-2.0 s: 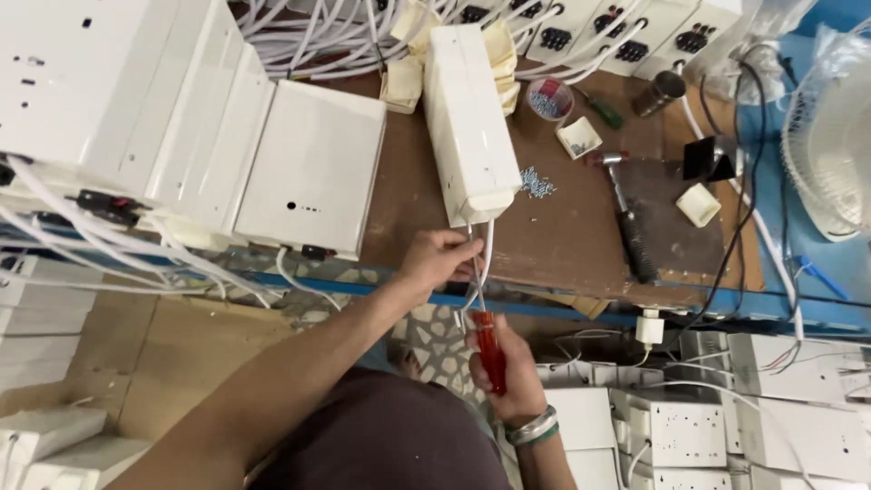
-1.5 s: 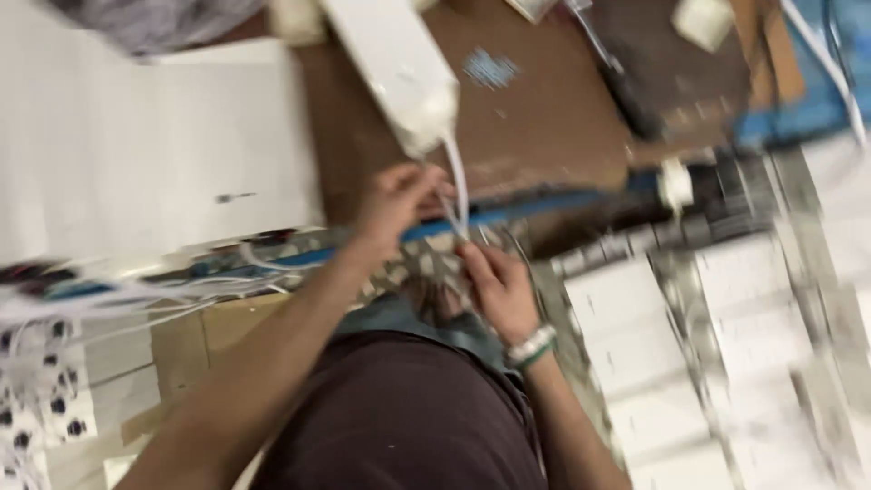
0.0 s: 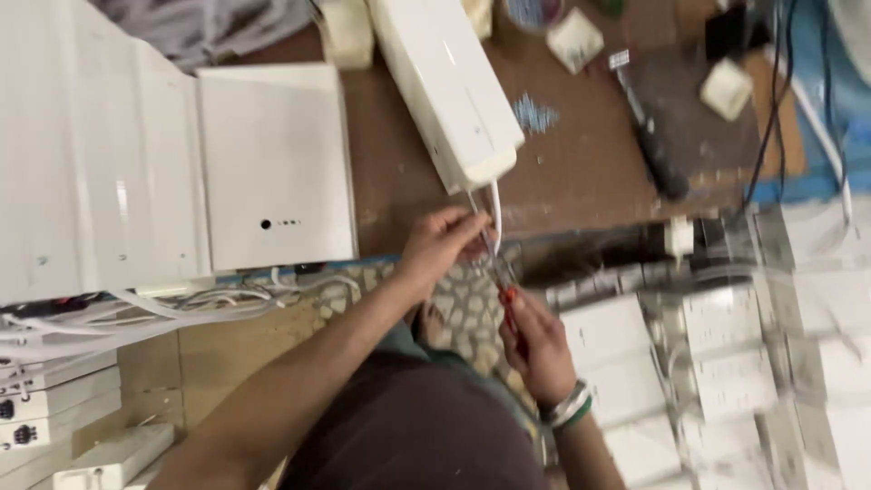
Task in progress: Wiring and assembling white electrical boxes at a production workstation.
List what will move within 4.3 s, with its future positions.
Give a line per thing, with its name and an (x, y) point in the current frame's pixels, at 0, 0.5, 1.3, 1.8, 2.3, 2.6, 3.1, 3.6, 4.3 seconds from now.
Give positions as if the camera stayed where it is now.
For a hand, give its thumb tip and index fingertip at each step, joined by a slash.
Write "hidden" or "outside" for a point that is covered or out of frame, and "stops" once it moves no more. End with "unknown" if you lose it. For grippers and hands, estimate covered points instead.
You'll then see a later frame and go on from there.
red-handled screwdriver: (506, 293) (508, 301) (521, 302) (528, 283) (528, 292) (525, 296) (525, 292) (537, 286) (533, 281)
left hand: (480, 219)/(491, 224) (474, 216)/(489, 223) (486, 216)/(501, 223) (485, 204)/(504, 208) (490, 201)/(501, 206) (486, 202)/(500, 204) (490, 201)/(502, 209) (493, 195)/(503, 199) (491, 197)/(505, 199)
right hand: (520, 303)/(498, 299) (529, 311)/(504, 294) (515, 310)/(523, 284) (539, 294)/(524, 278) (522, 303)/(530, 279) (537, 304)/(532, 284) (535, 302)/(539, 278) (550, 294)/(554, 272) (543, 293)/(540, 273)

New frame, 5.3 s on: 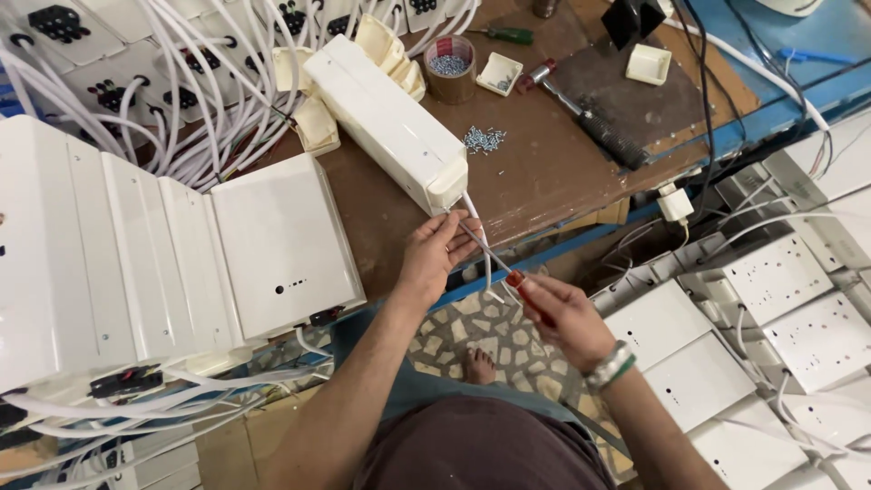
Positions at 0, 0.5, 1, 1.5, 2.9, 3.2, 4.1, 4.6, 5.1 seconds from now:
left hand: (453, 216)/(466, 215) (434, 195)/(442, 194) stops
right hand: (522, 290)/(518, 276) (518, 291)/(507, 278) (506, 296)/(510, 269) (503, 293)/(507, 270) (527, 293)/(510, 312) (513, 300)/(518, 273) (518, 293)/(509, 309) (517, 296)/(509, 293) (525, 303)/(517, 311)

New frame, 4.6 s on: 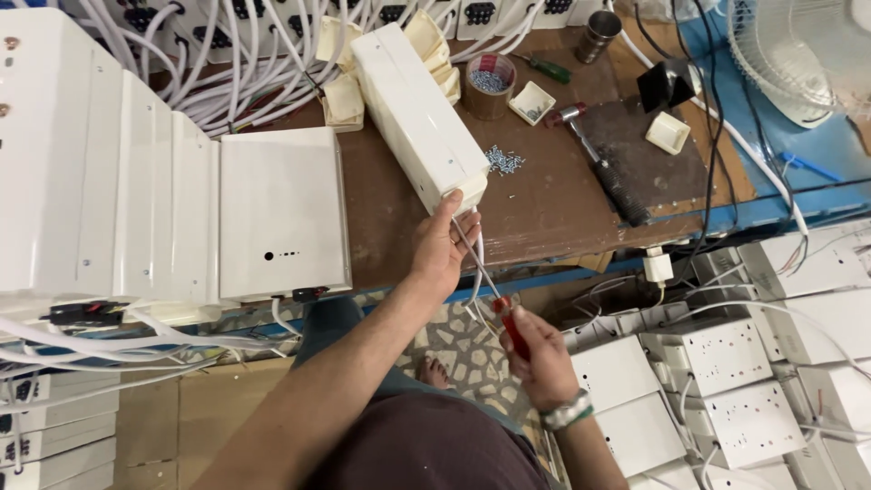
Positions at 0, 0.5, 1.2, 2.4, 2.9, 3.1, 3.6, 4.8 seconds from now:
left hand: (454, 198)/(461, 201) (454, 197)/(461, 201) (454, 200)/(461, 203) (465, 231)/(461, 214) (461, 231)/(459, 215) (459, 231)/(457, 215) (456, 228)/(456, 223) (453, 225)/(459, 215)
right hand: (512, 315)/(504, 311) (520, 324)/(509, 330) (508, 316)/(496, 311) (528, 316)/(523, 304) (516, 321)/(528, 308) (528, 323)/(521, 321) (515, 320)/(523, 303) (502, 314)/(511, 291)

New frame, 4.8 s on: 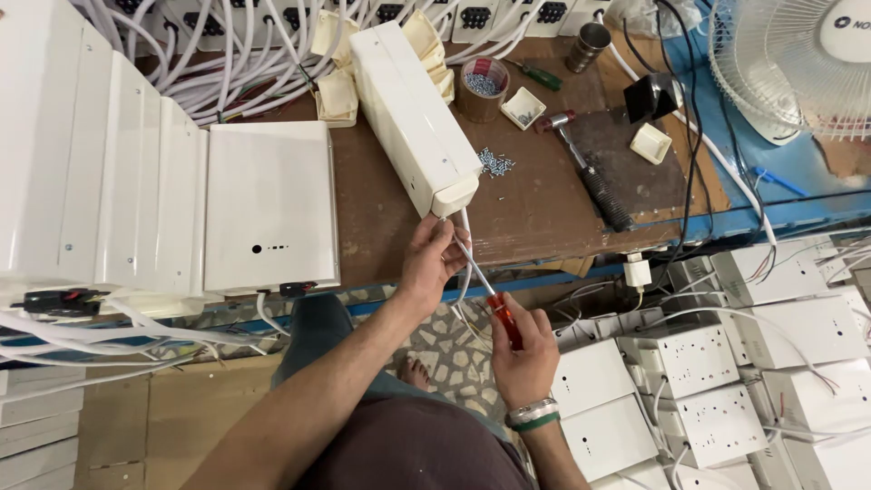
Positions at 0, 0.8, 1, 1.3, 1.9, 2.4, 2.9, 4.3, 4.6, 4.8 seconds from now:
right hand: (494, 317)/(504, 294) (512, 315)/(498, 298) (524, 308)/(491, 295) (490, 316)/(499, 294) (492, 321)/(498, 296) (513, 318)/(491, 311) (497, 316)/(492, 303) (496, 318)/(495, 297) (499, 315)/(504, 294) (511, 313)/(497, 303)

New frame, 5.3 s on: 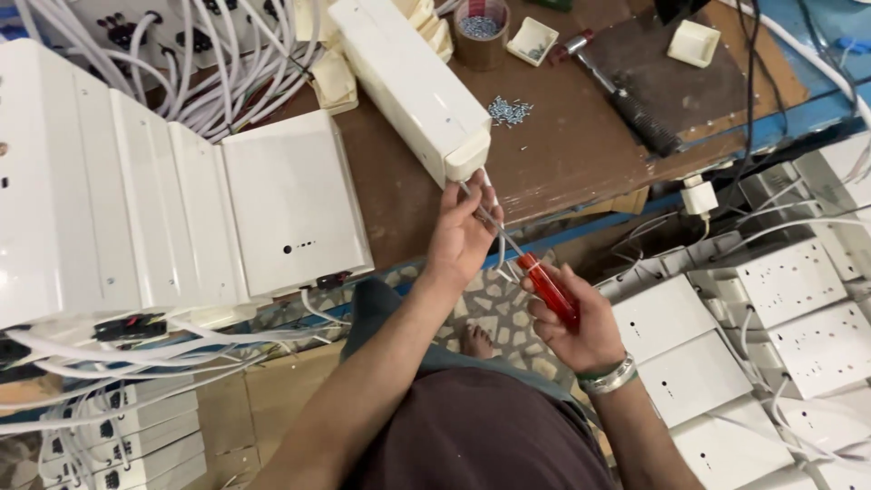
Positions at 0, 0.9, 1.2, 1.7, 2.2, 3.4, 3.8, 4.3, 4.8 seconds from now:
red-handled screwdriver: (528, 264) (524, 266) (523, 262) (531, 257) (524, 263) (543, 264) (537, 262) (550, 290) (552, 303)
left hand: (474, 192)/(470, 171) (473, 190)/(472, 171) (469, 190)/(471, 172) (468, 191)/(471, 169) (473, 189)/(474, 173) (483, 195)/(476, 170) (477, 194)/(474, 171) (474, 198)/(483, 183) (455, 211)/(472, 210)
right hand: (558, 269)/(530, 258) (540, 275)/(526, 260) (523, 275)/(532, 248) (533, 273)/(534, 248) (556, 262)/(531, 263) (574, 264)/(554, 254) (536, 281)/(545, 251) (548, 311)/(559, 282) (550, 324)/(558, 298)

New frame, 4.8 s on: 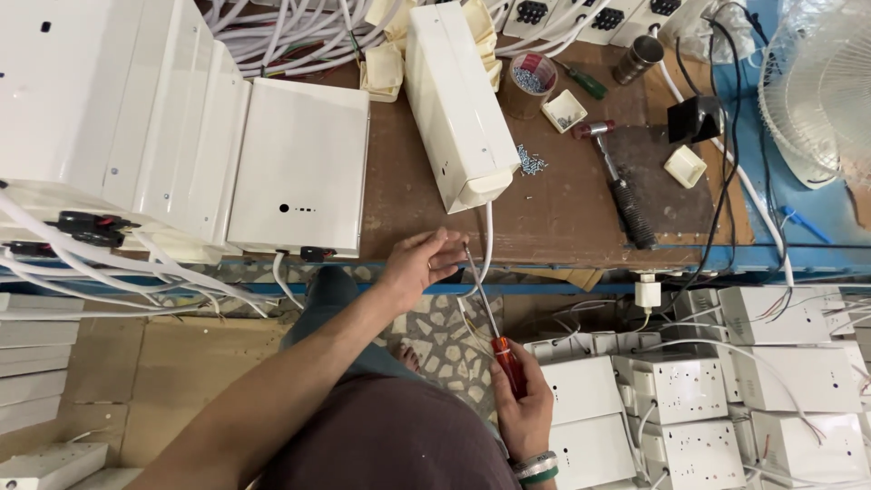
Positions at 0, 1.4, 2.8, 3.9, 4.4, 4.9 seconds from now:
red-handled screwdriver: (501, 346) (521, 330) (525, 313) (504, 348) (500, 341) (499, 324)
left hand: (440, 231)/(454, 235) (382, 292)/(384, 284) (435, 303)/(442, 309) (447, 235)/(456, 240) (454, 232)/(461, 237) (463, 224)/(476, 223)
right hand: (494, 365)/(507, 343) (517, 348)/(520, 334) (528, 329)/(517, 321) (501, 364)/(509, 351) (499, 354)/(510, 338) (499, 334)/(499, 324)

